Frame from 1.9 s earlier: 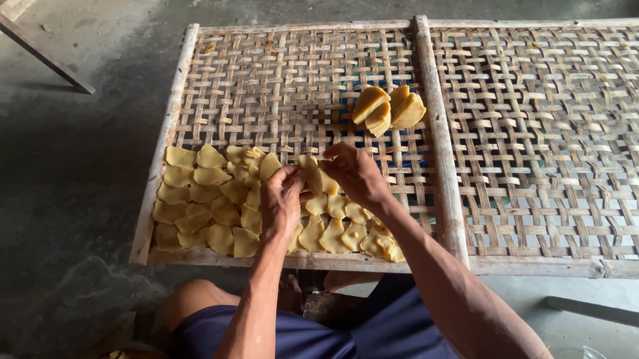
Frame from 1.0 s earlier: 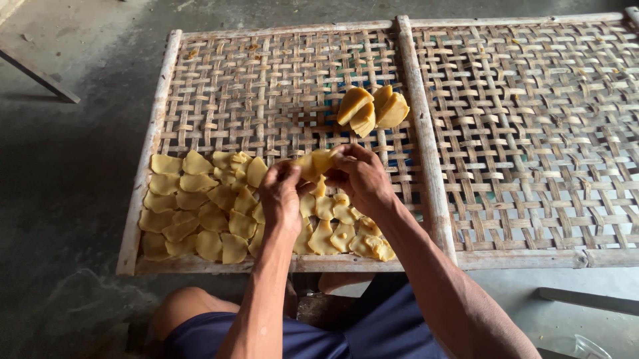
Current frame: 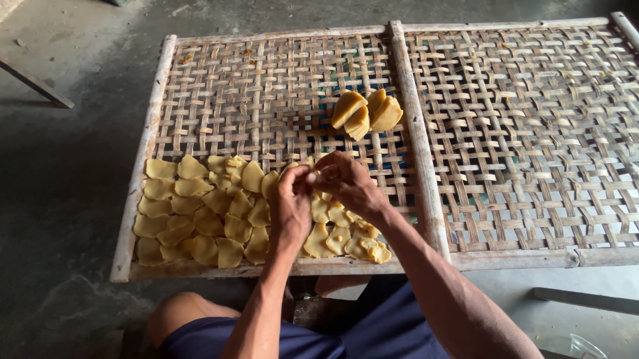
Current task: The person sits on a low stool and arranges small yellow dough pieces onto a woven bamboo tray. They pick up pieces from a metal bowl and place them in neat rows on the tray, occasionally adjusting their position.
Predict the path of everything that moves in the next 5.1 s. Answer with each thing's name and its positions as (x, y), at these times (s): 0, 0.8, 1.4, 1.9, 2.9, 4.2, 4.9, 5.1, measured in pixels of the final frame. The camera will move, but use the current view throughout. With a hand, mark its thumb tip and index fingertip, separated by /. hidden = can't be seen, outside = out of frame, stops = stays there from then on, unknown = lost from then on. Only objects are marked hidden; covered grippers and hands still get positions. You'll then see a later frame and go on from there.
small stack of dough slices: (308, 176) (311, 173) (307, 177) (321, 182) (320, 170) (363, 152) (358, 166) (358, 166)
thin yellow dough slice: hidden (339, 162) (349, 184) (351, 185) stops
thin yellow dough slice: hidden hidden hidden hidden (364, 160) (347, 171) stops
left hand: (308, 181)/(314, 177) (302, 175)/(300, 169) (296, 181)/(295, 172) (317, 180)/(318, 169) (307, 167)/(307, 159) (322, 153)/(319, 146) (354, 120)/(344, 85) (342, 112)/(340, 94)
right hand: (319, 179)/(320, 173) (355, 160)/(349, 159) (352, 176)/(347, 179) (327, 186)/(330, 181) (372, 161)/(365, 156) (370, 147)/(365, 146) (379, 151)/(376, 143) (385, 151)/(378, 146)

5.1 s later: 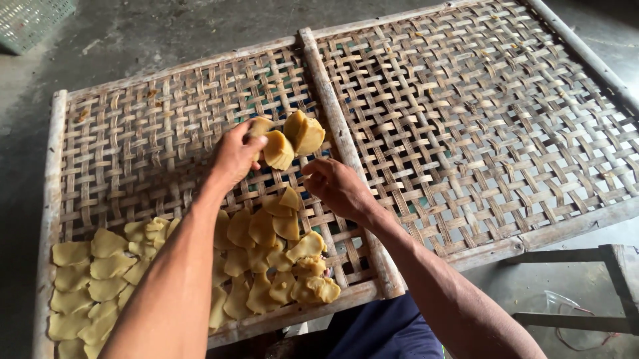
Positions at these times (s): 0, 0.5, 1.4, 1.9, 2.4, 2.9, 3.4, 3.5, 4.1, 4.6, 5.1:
stack of yellow dough slices: (259, 131) (275, 177) (288, 207) (286, 209) (283, 202) (246, 203) (278, 214) (281, 213) (292, 215) (293, 215) (264, 218)
thin yellow dough slice: hidden hidden hidden hidden (293, 198) (300, 215) hidden hidden hidden hidden (291, 224)
left hand: (263, 142)/(259, 123) (268, 182)/(278, 174) (284, 209)/(288, 219) (286, 213)/(284, 192) (273, 191)/(268, 190) (232, 202)/(238, 194) (272, 219)/(279, 212) (278, 219)/(268, 205) (285, 227)/(273, 202) (299, 217)/(299, 212) (259, 217)/(261, 223)
right hand: (309, 180)/(303, 174) (287, 178)/(287, 168) (295, 204)/(294, 193) (286, 203)/(287, 196) (306, 188)/(307, 186) (309, 199)/(307, 195) (289, 212)/(288, 197) (286, 221)/(289, 204) (296, 213)/(296, 202) (303, 210)/(300, 204) (355, 203)/(350, 202)

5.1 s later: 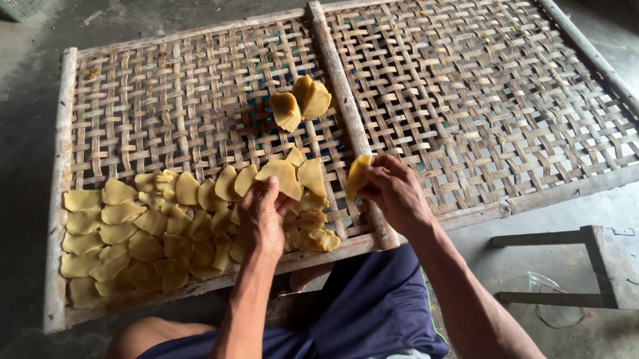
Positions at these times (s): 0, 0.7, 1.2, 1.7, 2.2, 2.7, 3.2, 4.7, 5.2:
stack of yellow dough slices: (281, 177) (307, 199) (325, 208) (331, 201) (309, 173) (287, 176) (316, 185) (318, 173) (276, 166)
thin yellow dough slice: (357, 176) (342, 225) stops
thin yellow dough slice: hidden hidden hidden hidden (346, 165) (333, 188) stops
left hand: (274, 177)/(275, 185) (296, 195)/(299, 202) (322, 206)/(332, 203) (332, 201)/(339, 191) (298, 174)/(297, 175) (274, 179)/(279, 177) (310, 188)/(314, 186) (312, 172)/(315, 175) (262, 163)/(265, 166)
right hand: (367, 167)/(361, 167) (351, 215)/(350, 199) (331, 205)/(335, 197) (337, 199)/(339, 187) (364, 160)/(359, 160) (335, 180)/(331, 176) (321, 185)/(323, 174) (334, 169)/(329, 169) (355, 139)/(350, 139)

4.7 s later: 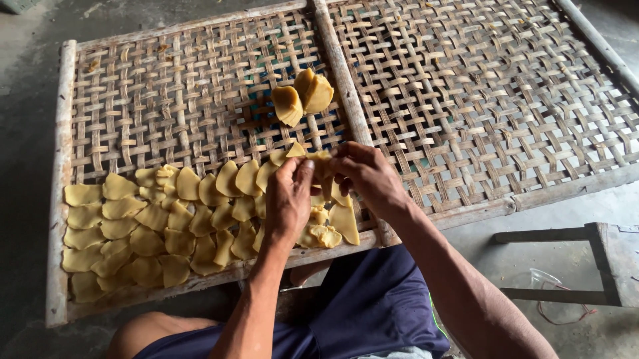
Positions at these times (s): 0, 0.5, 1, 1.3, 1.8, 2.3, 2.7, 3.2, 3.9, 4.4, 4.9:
stack of yellow dough slices: (318, 168) (275, 160) (289, 165) (293, 164) (311, 177) (317, 179) (322, 182) (319, 186) (311, 232) (296, 233) (269, 229)
thin yellow dough slice: hidden (344, 142) (320, 150) (325, 152) (320, 151) stops
thin yellow dough slice: hidden hidden hidden hidden hidden hidden hidden hidden hidden (324, 225) (361, 206)
left hand: (312, 167)/(315, 170) (261, 158)/(264, 160) (276, 166)/(276, 164) (281, 170)/(280, 166) (298, 186)/(289, 173) (296, 194)/(289, 163) (302, 187)/(300, 162) (306, 191)/(300, 169) (317, 220)/(322, 213) (297, 229)/(306, 229) (263, 227)/(271, 216)
right hand: (335, 163)/(330, 164) (356, 134)/(351, 133) (324, 146)/(319, 140) (327, 146)/(326, 140) (313, 168)/(314, 162) (317, 169)/(317, 164) (321, 169)/(319, 164) (318, 172)/(319, 165) (320, 223)/(316, 219) (345, 219)/(339, 220) (385, 195)/(385, 194)

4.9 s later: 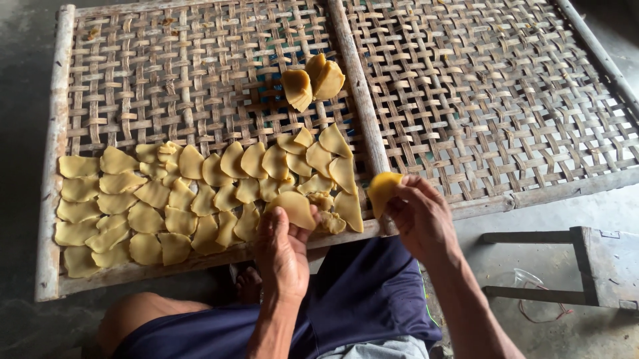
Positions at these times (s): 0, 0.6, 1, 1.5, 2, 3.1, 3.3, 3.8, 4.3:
stack of yellow dough slices: (293, 209) (326, 212) (348, 202) (371, 177) (366, 183) hidden hidden (364, 187) (364, 187)
stack of yellow dough slices: (297, 89) (297, 89) (297, 89) (297, 89) (297, 89) (287, 101) (268, 104) (197, 167) (146, 172)
thin yellow dough slice: (382, 191) (374, 213) stops
left hand: (280, 208)/(287, 199) (313, 205)/(318, 220) (332, 193)/(347, 202) (321, 190)/(335, 190) (300, 180)/(311, 175) (246, 177)/(253, 171) (229, 171)/(236, 163) (185, 167)/(196, 162) (149, 167)/(157, 188)
right hand: (401, 184)/(401, 183) (377, 201)/(373, 187) (372, 194)/(367, 178) (372, 168)/(368, 168) (366, 167)/(364, 168) (287, 101)/(297, 83) (268, 102)/(281, 86) (202, 151)/(200, 145) (146, 163)/(155, 156)

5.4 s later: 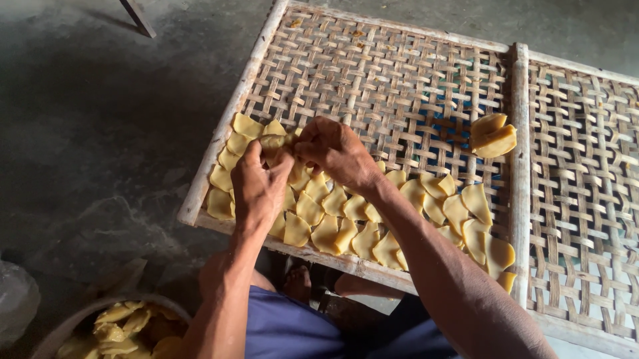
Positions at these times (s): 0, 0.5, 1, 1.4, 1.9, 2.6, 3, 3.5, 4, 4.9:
stack of yellow dough slices: (277, 148) (268, 147) (268, 144) (268, 145) (269, 148) (267, 149) (262, 158) (246, 146) (239, 144) (221, 142)
left hand: (292, 158)/(282, 155) (281, 152)/(266, 133) (277, 149)/(265, 137) (278, 148)/(275, 139) (278, 150)/(277, 145) (277, 158)/(265, 132) (276, 166)/(257, 138) (236, 151)/(233, 146) (231, 149)/(228, 146) (208, 144)/(210, 143)
right hand: (300, 149)/(300, 149) (290, 148)/(288, 144) (297, 133)/(287, 128) (283, 150)/(289, 137) (283, 158)/(292, 140) (284, 160)/(286, 144) (290, 159)/(282, 150) (292, 138)/(286, 134) (285, 130)/(279, 128) (295, 123)/(286, 123)

